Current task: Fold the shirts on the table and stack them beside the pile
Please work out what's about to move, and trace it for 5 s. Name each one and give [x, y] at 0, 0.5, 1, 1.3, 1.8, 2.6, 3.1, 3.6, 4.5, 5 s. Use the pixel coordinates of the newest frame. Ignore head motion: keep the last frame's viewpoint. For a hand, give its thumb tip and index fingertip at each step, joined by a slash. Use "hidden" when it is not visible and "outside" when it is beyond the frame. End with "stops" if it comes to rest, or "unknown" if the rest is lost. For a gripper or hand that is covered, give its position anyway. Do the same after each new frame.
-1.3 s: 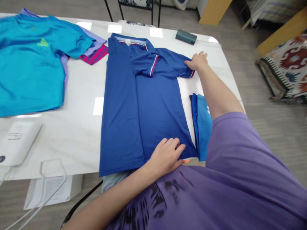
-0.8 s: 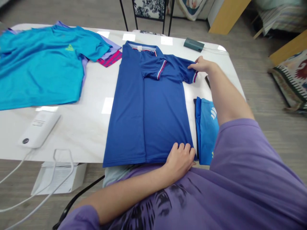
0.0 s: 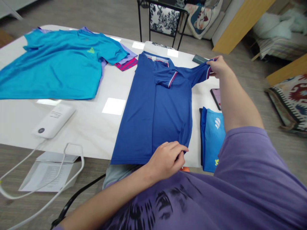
navy blue polo shirt: [161, 109] [147, 105] [146, 106] [146, 108] [148, 107] [146, 106] [142, 109] [139, 126] [148, 108] [150, 109]
left hand: [183, 154]/[188, 152] [134, 154]/[135, 153] [135, 147]/[132, 147] [139, 147]/[138, 150] [135, 149]/[134, 151] [132, 150]/[138, 136] [113, 165]/[122, 156] [106, 190]/[116, 187] [141, 81]/[139, 72] [137, 80]/[131, 78]
right hand: [207, 63]/[212, 60] [161, 38]/[166, 34] [145, 66]/[150, 66] [141, 64]/[145, 65] unknown

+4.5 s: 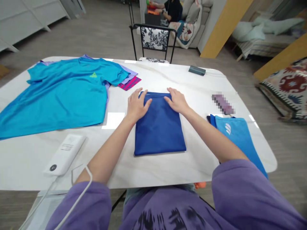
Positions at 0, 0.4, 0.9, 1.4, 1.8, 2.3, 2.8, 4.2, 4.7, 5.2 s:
navy blue polo shirt: [159, 124] [159, 123] [159, 118] outside [239, 149] [241, 150] [238, 132] stops
turquoise T-shirt with green logo and white print: [65, 95] [65, 95] [65, 95] [65, 95] [65, 95] [65, 95] [65, 95] [70, 96] [151, 125] [166, 132]
left hand: [150, 99]/[146, 91] [144, 98]/[136, 96] [151, 91]/[138, 87] outside [230, 120]/[221, 109] [243, 165]/[241, 144] [122, 126]/[114, 117] [97, 120]/[100, 121] [203, 175]/[202, 172] [144, 152]/[139, 136]
right hand: [166, 97]/[167, 90] [172, 99]/[180, 97] [179, 95]/[179, 92] unknown

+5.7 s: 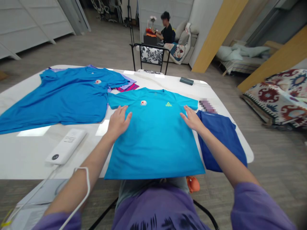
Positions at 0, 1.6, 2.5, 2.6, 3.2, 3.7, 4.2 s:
turquoise T-shirt with green logo and white print: [156, 131] [118, 126] [154, 123] [166, 126] [161, 118] [154, 110] [166, 119]
left hand: [131, 115]/[129, 108] [113, 162]/[112, 166] [166, 169]/[164, 162] [164, 159]/[165, 153] [156, 155]/[158, 137] [153, 154]/[155, 136] [150, 153]/[154, 137]
right hand: [181, 115]/[184, 107] [107, 101]/[112, 99] unknown

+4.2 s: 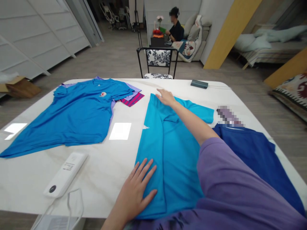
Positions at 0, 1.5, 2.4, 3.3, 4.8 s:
turquoise T-shirt with green logo and white print: [173, 150] [161, 159] [156, 151] [157, 151] [159, 176]
left hand: [154, 189]/[159, 167] [166, 228]/[173, 229] [162, 203]/[167, 180] [163, 202]/[168, 179] [133, 227]/[145, 217]
right hand: [158, 96]/[158, 92] [173, 84]/[174, 78] [172, 101]/[175, 100] [154, 114]/[153, 110] [184, 228]/[173, 213]

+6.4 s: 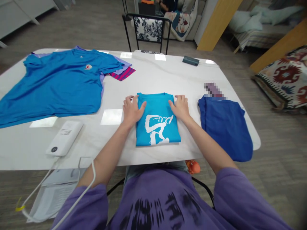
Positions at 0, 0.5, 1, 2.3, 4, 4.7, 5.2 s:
turquoise T-shirt with green logo and white print: [157, 119] [156, 117] [250, 116] [231, 123] stops
blue T-shirt with white logo and round badge: [60, 85] [60, 85] [60, 85] [60, 85] [115, 98] [151, 116] [152, 118]
left hand: [146, 103]/[140, 98] [149, 97]/[143, 95] outside/[269, 74] [143, 117]/[138, 110] [162, 132]/[163, 133] [124, 143]/[122, 131] [127, 121]/[124, 111]
right hand: [168, 102]/[174, 97] [170, 99]/[171, 96] outside unknown

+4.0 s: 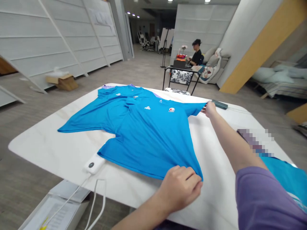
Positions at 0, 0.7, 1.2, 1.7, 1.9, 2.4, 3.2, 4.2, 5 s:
blue T-shirt with white logo and round badge: [153, 131] [195, 171] [194, 166] [188, 153] [185, 151] [195, 149] [172, 160] [206, 167] [194, 149]
left hand: [199, 185]/[200, 186] [150, 180]/[150, 164] [159, 156]/[157, 144] [170, 120]/[163, 115] [173, 113]/[165, 111] [166, 133]/[161, 123] [129, 190]/[125, 189] outside/[194, 218] [183, 195]/[187, 171]
right hand: [205, 98]/[206, 102] [215, 207]/[213, 179] [225, 145]/[223, 139] [212, 128]/[214, 125] [206, 127]/[211, 121] [204, 139]/[207, 127] [151, 116]/[154, 116] [201, 116]/[200, 116] [177, 105]/[178, 105]

